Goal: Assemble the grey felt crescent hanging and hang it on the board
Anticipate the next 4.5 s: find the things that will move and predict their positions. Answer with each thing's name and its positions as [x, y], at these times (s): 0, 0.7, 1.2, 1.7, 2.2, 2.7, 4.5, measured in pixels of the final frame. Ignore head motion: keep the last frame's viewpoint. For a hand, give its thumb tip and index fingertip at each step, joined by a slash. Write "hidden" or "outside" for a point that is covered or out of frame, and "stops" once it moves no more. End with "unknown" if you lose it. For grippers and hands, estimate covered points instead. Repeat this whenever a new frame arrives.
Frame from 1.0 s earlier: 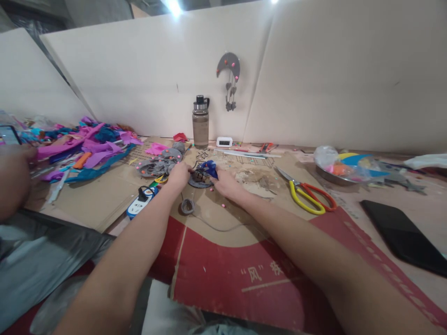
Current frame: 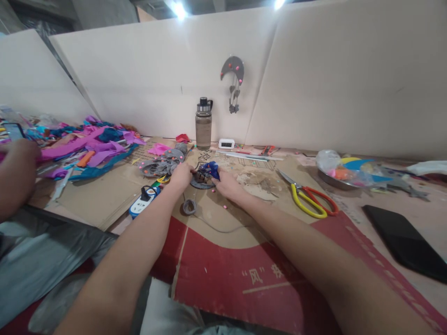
blue hot glue gun: [212, 170] [216, 166] [237, 160] [246, 174] [247, 180] stops
grey felt crescent hanging: [202, 185] [202, 185] [202, 185] [202, 185] [195, 181] [196, 177] [210, 160]
left hand: [189, 174]/[196, 172] [190, 172]/[193, 170] [191, 173]/[193, 170] [192, 172]/[194, 168] [185, 159]/[189, 157] [191, 177]/[188, 162] unknown
right hand: [214, 179]/[214, 175] [216, 175]/[217, 170] [236, 167]/[236, 166] [249, 169]/[251, 167] [201, 188]/[203, 186] [204, 180]/[206, 181] [227, 158]/[225, 164]

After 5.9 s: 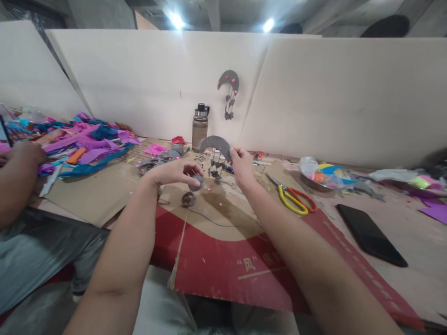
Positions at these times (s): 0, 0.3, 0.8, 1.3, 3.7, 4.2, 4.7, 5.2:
grey felt crescent hanging: [215, 145] [214, 145] [210, 146] [209, 147] [199, 169] [203, 170] [200, 170] [204, 170]
small grey yarn ball: [196, 182] [180, 182] stops
left hand: [200, 186]/[205, 178] [188, 180]/[185, 175] [192, 151]/[189, 151] [197, 155]/[194, 159] [188, 169]/[184, 171] [201, 174]/[202, 174] [197, 180]/[199, 180] [211, 187]/[209, 186]
right hand: [231, 148]/[228, 151] [230, 149]/[227, 152] [228, 149]/[225, 153] [226, 150]/[223, 154] [211, 165]/[206, 168] [215, 174]/[210, 175] [208, 174]/[203, 175] [236, 173]/[231, 174]

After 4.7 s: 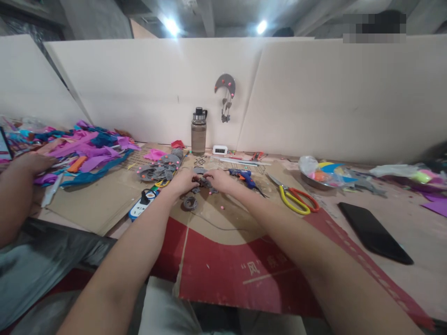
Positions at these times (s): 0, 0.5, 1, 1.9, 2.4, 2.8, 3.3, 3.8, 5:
blue hot glue gun: [245, 177] [245, 177] [249, 175] [242, 164] [234, 144] [229, 149] [229, 150] [226, 152] [214, 161]
left hand: [198, 184]/[200, 184] [212, 190]/[210, 190] [210, 192]/[210, 194] [192, 161]/[189, 162] [196, 147]/[192, 146] [200, 151]/[197, 151] [196, 155]/[195, 154] [194, 159]/[191, 158] [189, 164]/[188, 163]
right hand: [209, 177]/[203, 178] [236, 175]/[231, 177] [257, 175]/[254, 176] [239, 171]/[242, 174] [227, 164]/[226, 153] [222, 164]/[221, 162] [222, 165]/[221, 163] [220, 167]/[218, 166] [211, 174]/[208, 169]

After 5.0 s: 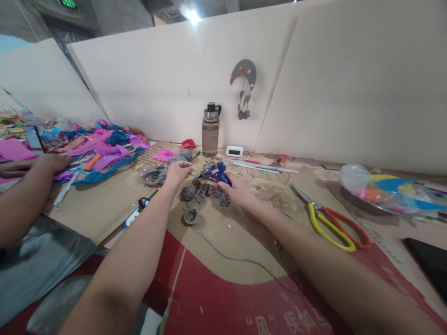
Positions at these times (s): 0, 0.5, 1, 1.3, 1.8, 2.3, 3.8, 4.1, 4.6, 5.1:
blue hot glue gun: [219, 174] [216, 175] [215, 175] [215, 175] [214, 175] [214, 175] [228, 169] [241, 167] stops
left hand: [195, 168]/[194, 166] [195, 168]/[193, 166] [195, 168]/[194, 167] [196, 168]/[194, 167] [196, 168]/[194, 167] [195, 169]/[194, 167] [194, 170]/[193, 169] [196, 175]/[196, 175] [194, 181]/[196, 179] [195, 181]/[196, 179]
right hand: [219, 182]/[217, 174] [216, 183]/[214, 179] [215, 184]/[213, 179] [215, 183]/[213, 178] [214, 184]/[213, 178] [215, 183]/[213, 179] [228, 174]/[226, 174] [239, 171]/[241, 172] stops

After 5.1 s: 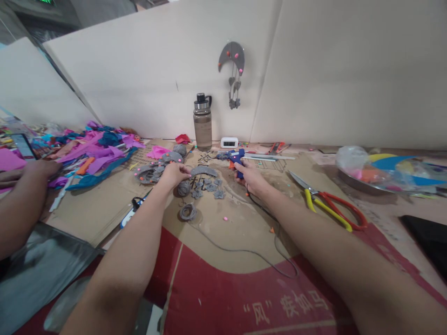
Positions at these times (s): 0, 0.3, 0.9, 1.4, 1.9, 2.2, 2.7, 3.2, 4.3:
left hand: [190, 177]/[190, 175] [190, 178]/[190, 176] [189, 177]/[190, 177] [188, 176]/[189, 175] [190, 176]/[189, 175] [189, 175]/[188, 175] [203, 164]/[202, 165] [225, 219]/[227, 219] [194, 161]/[193, 162]

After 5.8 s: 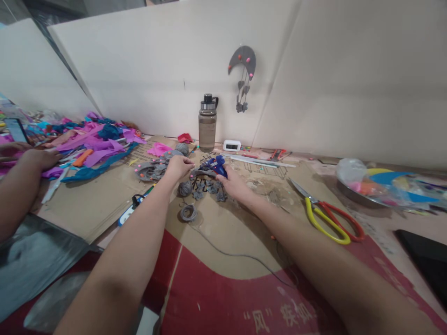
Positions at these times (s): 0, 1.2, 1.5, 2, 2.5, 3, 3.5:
blue hot glue gun: [217, 165] [216, 166] [215, 166] [227, 162] stops
right hand: [217, 174]/[216, 166] [217, 175]/[216, 168] [218, 175]/[216, 166] [226, 171]/[226, 164] stops

